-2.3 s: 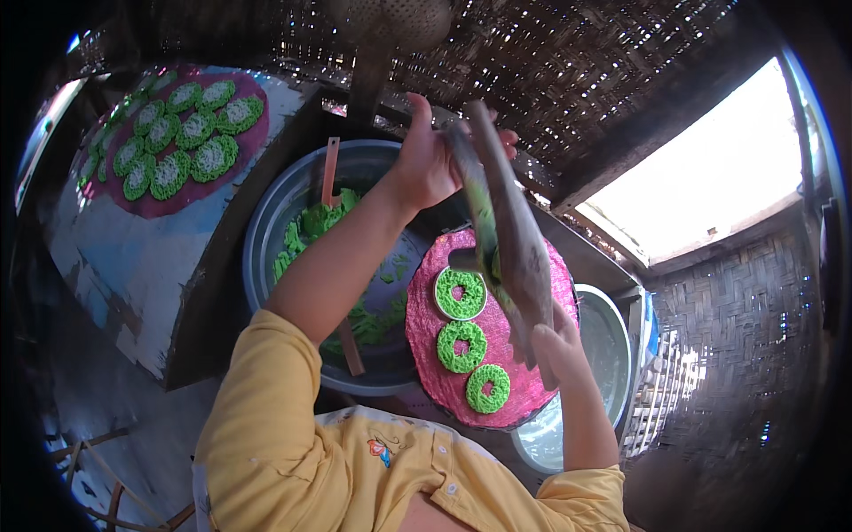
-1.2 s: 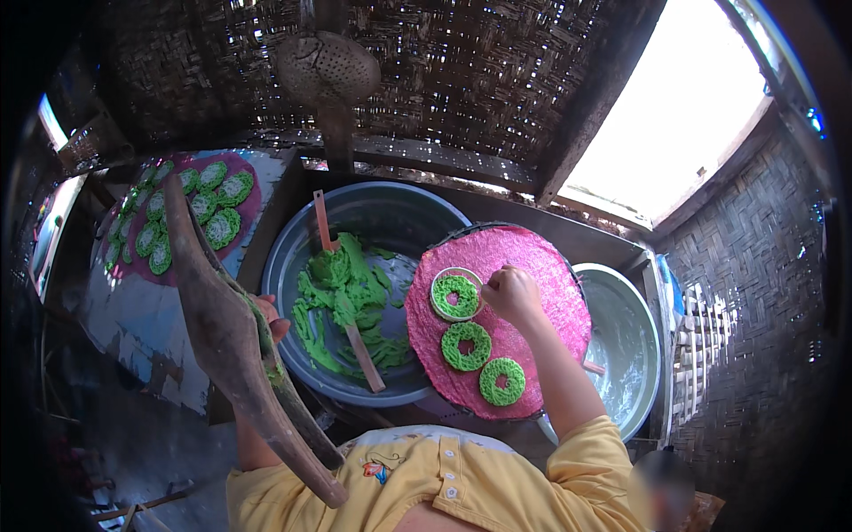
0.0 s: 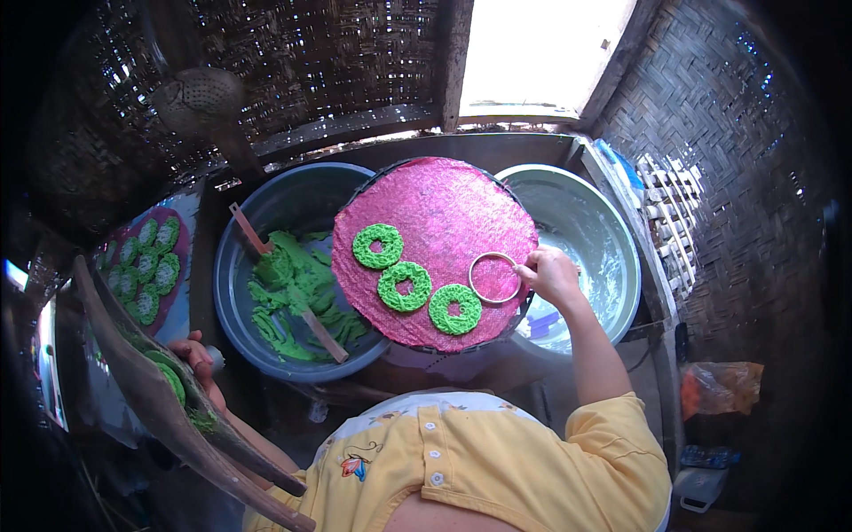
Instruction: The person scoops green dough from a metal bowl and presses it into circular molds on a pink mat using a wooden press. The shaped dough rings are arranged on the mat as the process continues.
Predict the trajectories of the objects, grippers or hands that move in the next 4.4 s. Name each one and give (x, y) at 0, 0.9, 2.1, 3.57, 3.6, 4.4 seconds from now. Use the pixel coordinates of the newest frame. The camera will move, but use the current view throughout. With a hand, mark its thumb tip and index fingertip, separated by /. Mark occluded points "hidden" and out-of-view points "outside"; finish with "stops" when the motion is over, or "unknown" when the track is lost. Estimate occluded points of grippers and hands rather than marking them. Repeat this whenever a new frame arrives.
wooden dough press: (160, 392) (206, 399) (422, 335) (307, 321) (293, 327) (211, 385)
circular ring mold: (494, 278) (451, 331) stops
left hand: (200, 363)/(183, 347) (214, 348)/(225, 339) (306, 227)/(349, 219) (348, 318)/(330, 291) (333, 319)/(314, 295) (233, 351)/(223, 350)
right hand: (520, 271)/(531, 272) (529, 341)/(538, 331) (500, 364)/(496, 398) (462, 332)/(469, 330) (469, 328)/(479, 329) (467, 321)/(478, 323)

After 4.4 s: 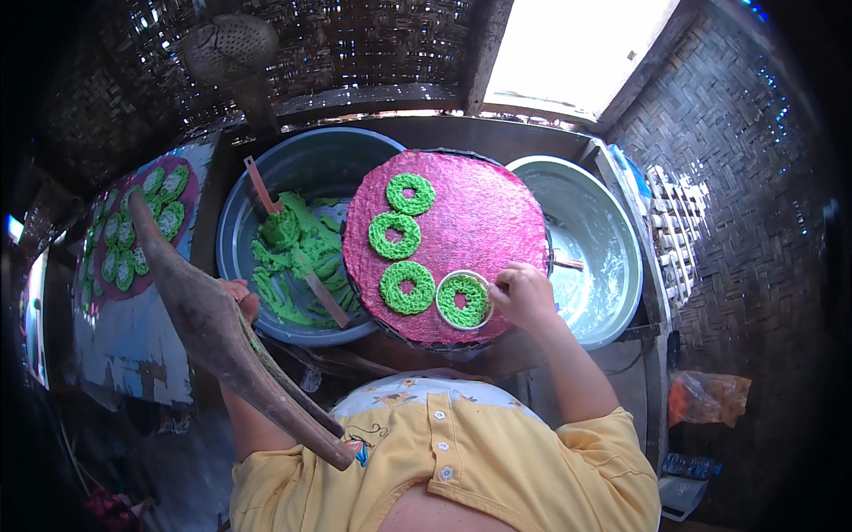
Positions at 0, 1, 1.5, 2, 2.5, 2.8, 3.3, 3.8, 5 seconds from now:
wooden dough press: (216, 330) (209, 354) (252, 378) (207, 521) (54, 343) (76, 303) (85, 317) (83, 325) (274, 467)
circular ring mold: (465, 299) (455, 252) stops
flat wooden spatula: (325, 298) (325, 298) (325, 298) (325, 298) (325, 298) hidden hidden hidden (407, 379)
left hand: (245, 293)/(235, 291) (246, 332)/(229, 307) (312, 371)/(306, 347) (182, 462)/(168, 441) (52, 397)/(43, 364) (46, 334)/(49, 319) (52, 329)/(50, 318) (57, 339)/(50, 328) (293, 483)/(260, 441)
right hand: (493, 286)/(502, 290) (471, 232)/(486, 232) (205, 453)/(139, 447) outside (94, 324)/(89, 282) (250, 310)/(255, 287) (249, 275)/(264, 297) (219, 304)/(240, 313) outside

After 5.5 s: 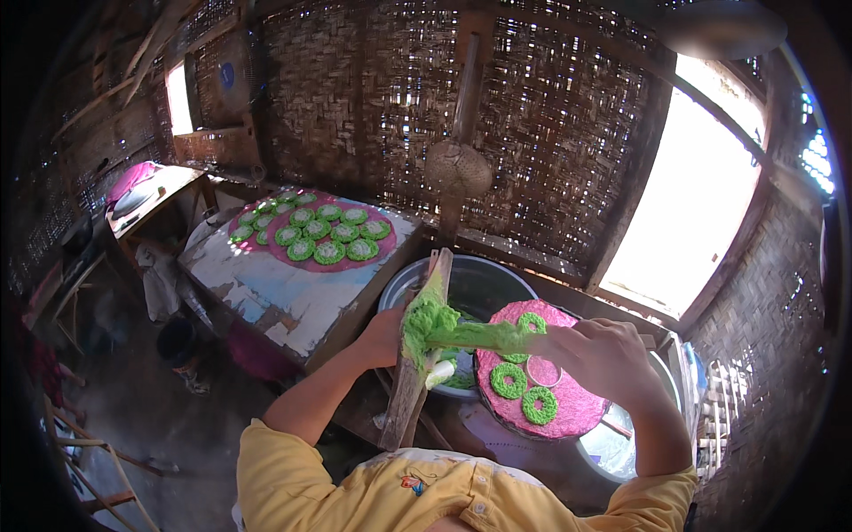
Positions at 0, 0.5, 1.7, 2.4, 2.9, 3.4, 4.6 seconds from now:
wooden dough press: (419, 340) (435, 332) (407, 323) (379, 306) (392, 312) (388, 310) (433, 325)
flat wooden spatula: (499, 339) (516, 329) (492, 333) (482, 316) (463, 282) (455, 290) hidden
left hand: (425, 353)/(428, 315) (437, 343)/(438, 318) (405, 336)/(410, 306) (390, 312)/(394, 280) (402, 322)/(401, 284) (392, 314)/(391, 287) (416, 337)/(433, 306)
right hand: (551, 353)/(563, 338) (484, 334)/(488, 327) (460, 328)/(473, 328) (478, 341)/(488, 331) (458, 317)/(464, 307) (457, 320)/(467, 311) (509, 338)/(497, 293)

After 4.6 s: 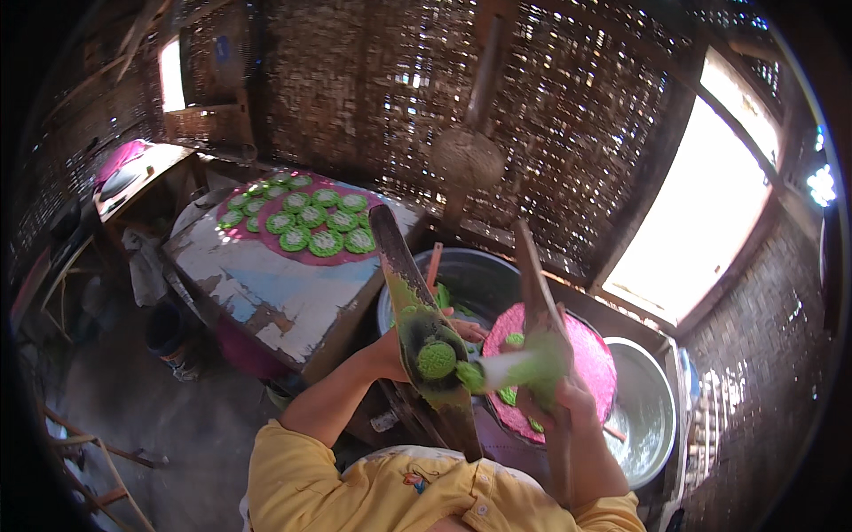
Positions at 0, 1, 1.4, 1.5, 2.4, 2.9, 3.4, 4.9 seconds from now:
wooden dough press: (473, 362) (578, 334) (614, 313) (611, 308) (579, 305) (581, 312) (593, 300) (422, 370)
left hand: (451, 374)/(472, 337) (561, 362)/(575, 334) (593, 256)/(623, 212) (594, 264)/(614, 222) (547, 239)/(562, 246) (550, 254)/(561, 263) (560, 304)/(582, 282) (433, 348)/(448, 341)
right hand: (562, 386)/(543, 325) (608, 388)/(574, 357) (648, 363)/(586, 367) (654, 355)/(594, 357) (606, 343)/(589, 349) (607, 342)/(593, 356) (598, 356)/(584, 347) (587, 377)/(590, 380)

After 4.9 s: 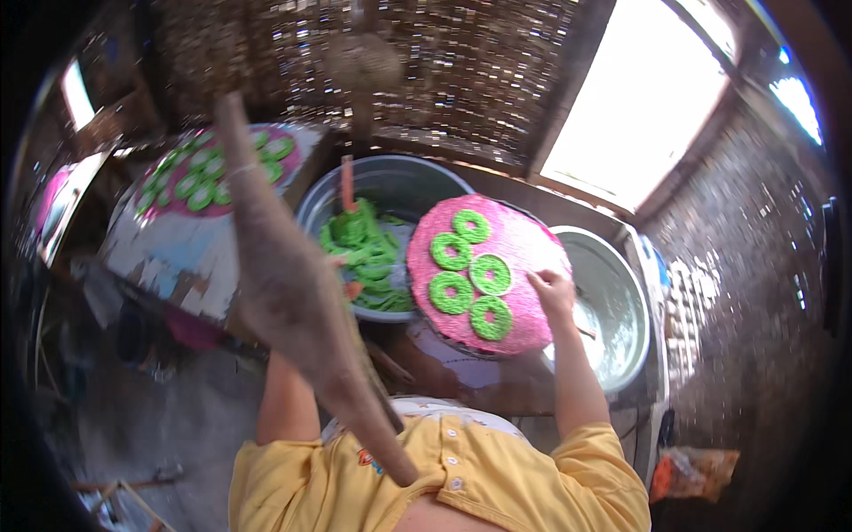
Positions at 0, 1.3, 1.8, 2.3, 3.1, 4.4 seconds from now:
wooden dough press: (300, 299) (322, 269) (330, 265) (325, 268) (54, 244) (479, 263)
circular ring mold: (490, 274) (510, 272) (532, 310) (444, 302) stops
left hand: (305, 270)/(326, 259) (335, 257)/(340, 239) (353, 251)/(357, 235) (344, 241)/(347, 231) (69, 245)/(65, 244) (425, 138)/(477, 136)
right hand: (529, 277)/(534, 281) (530, 272)/(536, 278) (554, 302)/(560, 307) (571, 280)/(568, 284) (562, 347)/(558, 348) (540, 310)/(481, 323)

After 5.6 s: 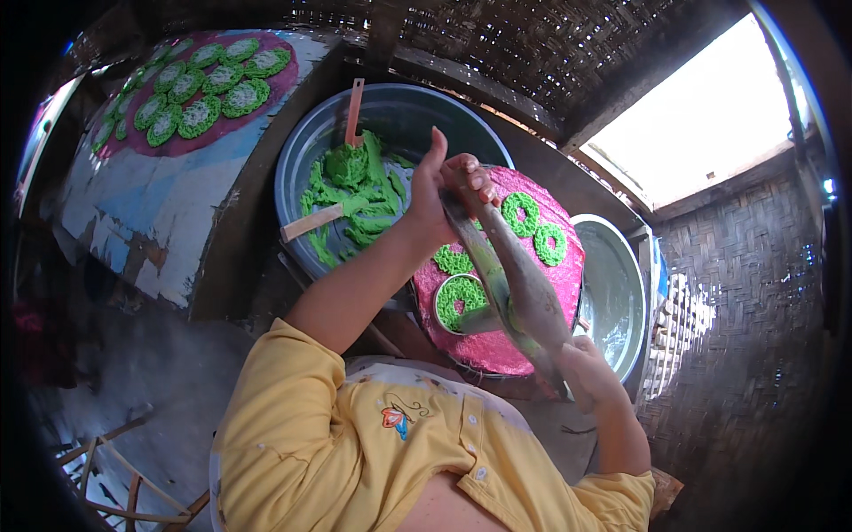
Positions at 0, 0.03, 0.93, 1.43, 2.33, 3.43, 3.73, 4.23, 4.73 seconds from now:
wooden dough press: (519, 293) (518, 293) (417, 219) (376, 215) (401, 213) (599, 291) (590, 302) (581, 277) (585, 301)
circular ring mold: (461, 305) (461, 305) (467, 301) (470, 302) (523, 301) (517, 308) stops
left hand: (428, 129)/(464, 169) (424, 127)/(461, 167) (425, 212)/(449, 202) (402, 210)/(413, 189) (436, 216)/(439, 197) (574, 117)/(625, 156) (547, 149)/(592, 175) (527, 125)/(569, 152) (531, 155)/(563, 186)
right hand: (562, 348)/(544, 365) (558, 348)/(540, 365) (519, 296)/(525, 297) (522, 299)/(525, 302) (566, 305)/(567, 309) (624, 351)/(575, 368) (620, 349)/(589, 369) (603, 330)/(584, 354) (606, 346)/(590, 370)

